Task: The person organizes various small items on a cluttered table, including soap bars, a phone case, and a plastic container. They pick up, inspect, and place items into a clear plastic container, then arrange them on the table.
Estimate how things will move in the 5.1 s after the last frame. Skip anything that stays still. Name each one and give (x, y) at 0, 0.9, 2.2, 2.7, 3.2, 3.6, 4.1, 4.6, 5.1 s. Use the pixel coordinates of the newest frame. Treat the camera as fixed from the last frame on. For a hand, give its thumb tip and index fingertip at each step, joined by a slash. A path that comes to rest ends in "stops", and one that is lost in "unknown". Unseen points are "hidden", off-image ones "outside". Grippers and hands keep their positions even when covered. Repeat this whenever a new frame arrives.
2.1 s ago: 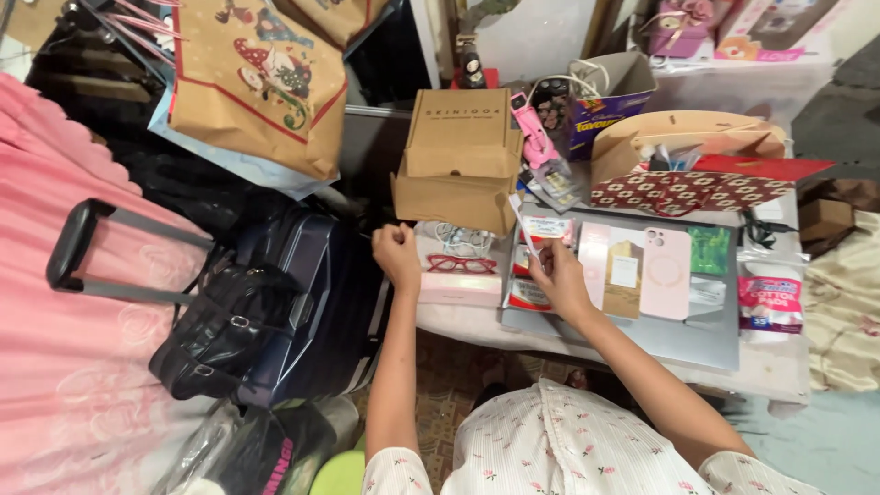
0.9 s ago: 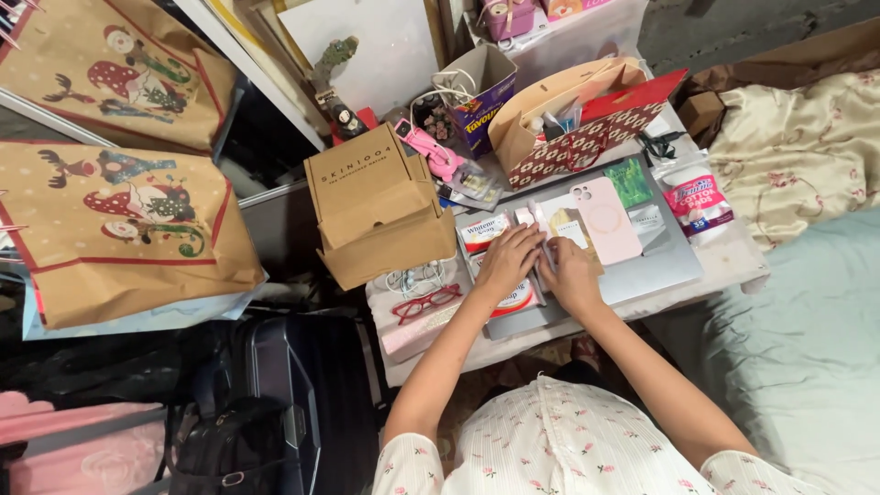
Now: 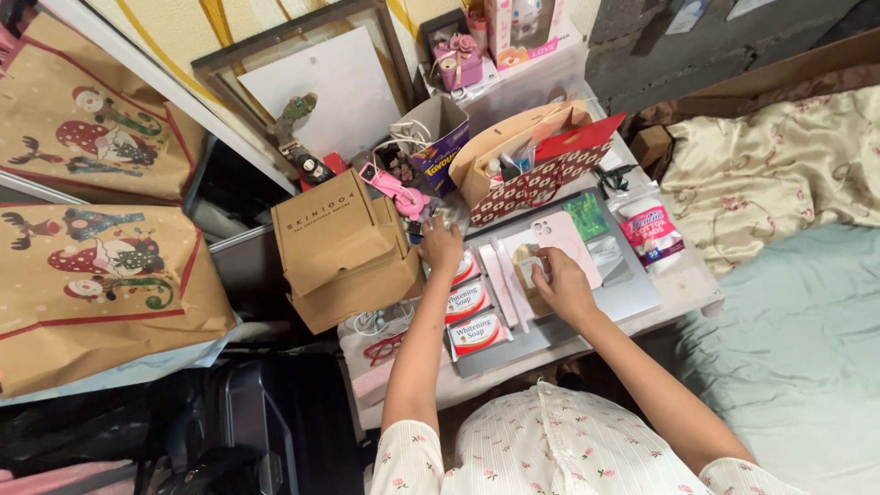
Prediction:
Olay sachet: (448, 216) (437, 219) (492, 254) (559, 257) (584, 256) (578, 250) (552, 253) stops
Olay sachet: (452, 219) (440, 222) (562, 238) (566, 264) (586, 263) (580, 255) (555, 257) stops
left hand: (453, 225)/(442, 218) (430, 218)/(423, 214) (486, 262)/(468, 244) (558, 284)/(535, 251) (561, 268)/(549, 243) (531, 263)/(528, 247) (476, 267)/(475, 253) (510, 257)/(513, 242) (513, 229)/(518, 219)
right hand: (535, 266)/(539, 256) (558, 263)/(557, 251) (571, 244)/(575, 236) (566, 265)/(578, 241) (590, 254)/(589, 244) (586, 251)/(594, 229) (562, 258)/(564, 232) (587, 249)/(577, 223) (598, 216)/(592, 190)

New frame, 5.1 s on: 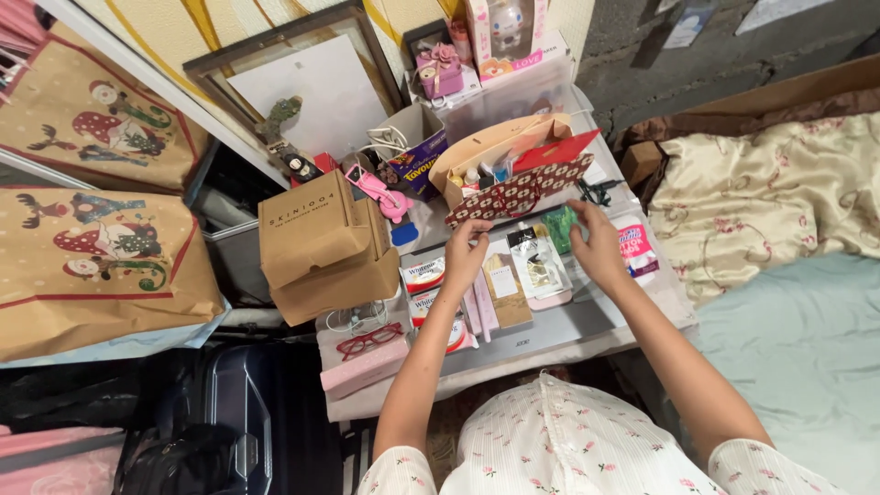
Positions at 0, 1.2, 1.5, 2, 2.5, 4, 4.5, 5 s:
translucent zip pouch with cartoon print: (509, 96) (508, 105) (537, 84) (525, 62) (503, 162) (535, 281) (499, 261) (473, 232)
red patterned paper gift bag: (510, 172) (509, 165) (510, 165) (526, 169) (427, 209) stops
left hand: (487, 236)/(492, 226) (498, 171)/(479, 148) (498, 172)/(478, 149) (494, 165)/(473, 140) (414, 177)/(385, 149) (460, 303)/(443, 296) (424, 292)/(415, 296) (409, 289)/(390, 277)
right hand: (573, 228)/(568, 202) (493, 93)/(492, 87) (490, 77)/(493, 77) (506, 29)/(515, 35) (502, 122)/(511, 118) (522, 224)/(526, 226) (520, 200)/(533, 172) (540, 237)/(541, 229)

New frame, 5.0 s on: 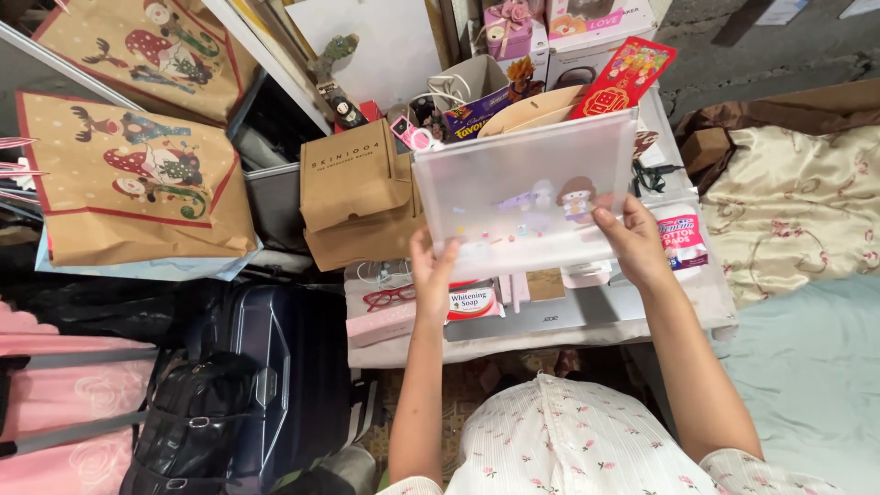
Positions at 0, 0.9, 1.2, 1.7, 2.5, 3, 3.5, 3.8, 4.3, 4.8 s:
translucent zip pouch with cartoon print: (527, 195) (528, 244) (526, 224) (526, 210) (537, 207) (505, 220) (498, 183) (505, 223) (512, 237) (530, 209)
left hand: (455, 244)/(436, 230) (458, 231)/(446, 219) (443, 212)/(436, 214) (472, 216)/(469, 217) (463, 209)/(465, 218) (420, 208)/(420, 214) (408, 211)/(406, 213) (443, 218)/(440, 217) (453, 229)/(453, 229) (458, 228)/(460, 228)
right hand: (597, 209)/(599, 200) (593, 209)/(600, 196) (603, 198)/(624, 169) (500, 217)/(502, 179) (485, 206)/(489, 201) (589, 171)/(595, 167) (578, 184)/(584, 151) (522, 215)/(509, 206) (520, 218)/(520, 209) (517, 228)/(524, 228)

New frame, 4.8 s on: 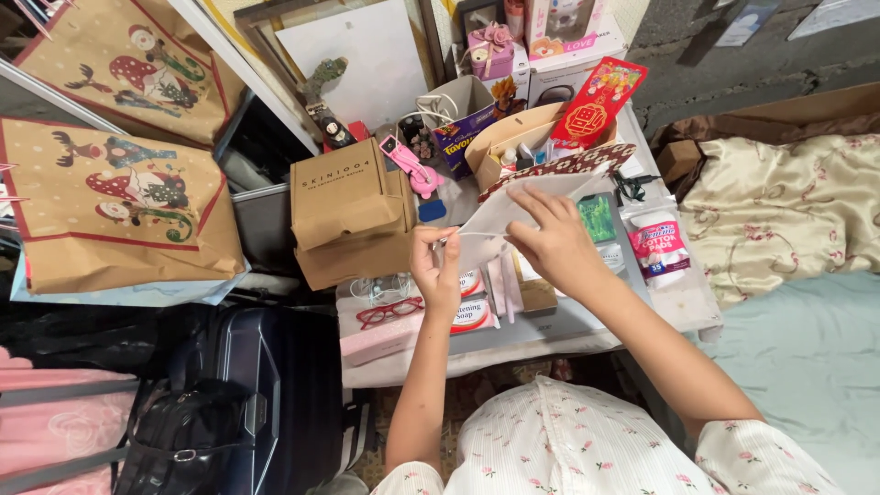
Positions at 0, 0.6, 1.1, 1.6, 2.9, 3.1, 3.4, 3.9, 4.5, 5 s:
translucent zip pouch with cartoon print: (520, 213) (508, 206) (480, 232) (480, 243) (486, 198) (487, 197) (484, 196) (515, 205) (481, 217) (478, 173)
left hand: (451, 234)/(453, 234) (454, 255)/(453, 207) (408, 239)/(444, 224) (438, 237)/(464, 217) (452, 244)/(452, 211) (439, 240)/(441, 206) (442, 239)/(449, 208) (478, 255)/(492, 232) (433, 245)/(438, 216) (430, 254)/(431, 227)
right hand: (508, 233)/(515, 232) (521, 227)/(523, 237) (520, 238)/(530, 232) (513, 256)/(507, 234) (506, 260)/(505, 242) (506, 260)/(504, 245) (497, 264)/(497, 249) (487, 269)/(509, 259) (505, 301)/(495, 282) (583, 239)/(594, 228)

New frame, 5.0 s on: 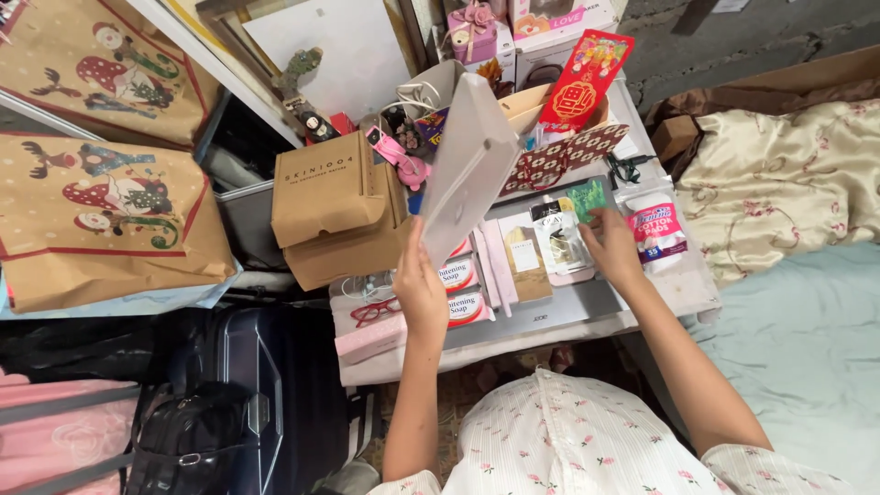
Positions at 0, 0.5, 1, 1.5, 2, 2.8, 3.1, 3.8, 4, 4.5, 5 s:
translucent zip pouch with cartoon print: (465, 165) (462, 186) (478, 190) (471, 203) (478, 244) stops
Olay sachet: (560, 237) (552, 236) (558, 234) (570, 234) (572, 239) (622, 217) (610, 221) stops
Olay sachet: (565, 241) (565, 241) (565, 241) (565, 241) (565, 241) (565, 241) (565, 241) (566, 232) (568, 232) (606, 219) (615, 223)
left hand: (419, 253)/(418, 225) (422, 256)/(420, 228) (467, 268)/(475, 250) (472, 279)/(464, 260) (444, 297)/(443, 276) (629, 285)/(634, 250) (633, 290)/(627, 253) (610, 293)/(590, 255) (608, 293)/(592, 256) (599, 294)/(589, 261) (580, 285)/(583, 260)
right hand: (579, 226)/(590, 213) (551, 228)/(576, 209) (561, 225)/(577, 208) (565, 228)/(579, 213) (567, 220)/(573, 220) (626, 206)/(625, 202) (613, 208)/(617, 201) (573, 227)/(577, 223) (568, 225)/(570, 223) (614, 204)/(616, 196) (560, 212)/(555, 191)

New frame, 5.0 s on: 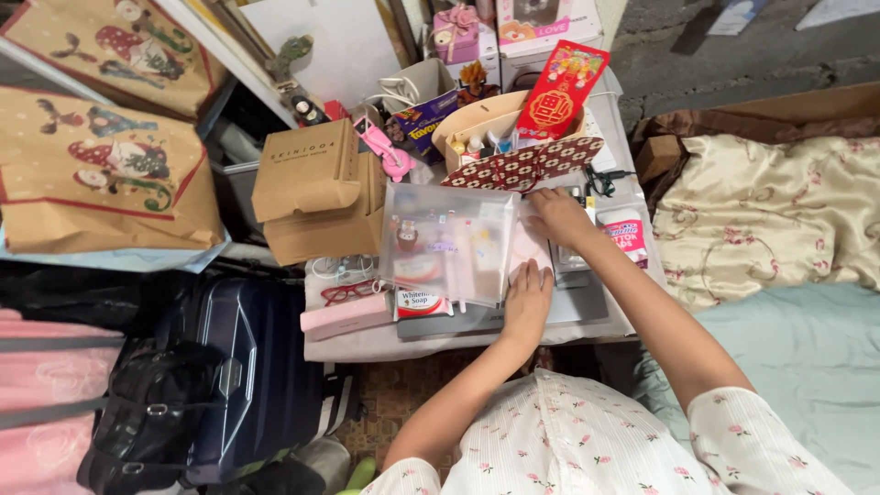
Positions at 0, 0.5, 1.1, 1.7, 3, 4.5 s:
translucent zip pouch with cartoon print: (448, 242) (448, 236) (447, 235) (441, 193) (410, 228) (420, 224)
left hand: (541, 294)/(547, 270) (504, 263)/(508, 226) (521, 269)/(500, 214) (409, 267)/(412, 253) (446, 284)/(433, 230) (428, 272)/(424, 235)
right hand: (531, 220)/(529, 199) (520, 222)/(522, 201) (505, 224)/(506, 216) (504, 169)/(480, 172) (440, 246)/(429, 235) (453, 267)/(450, 254)

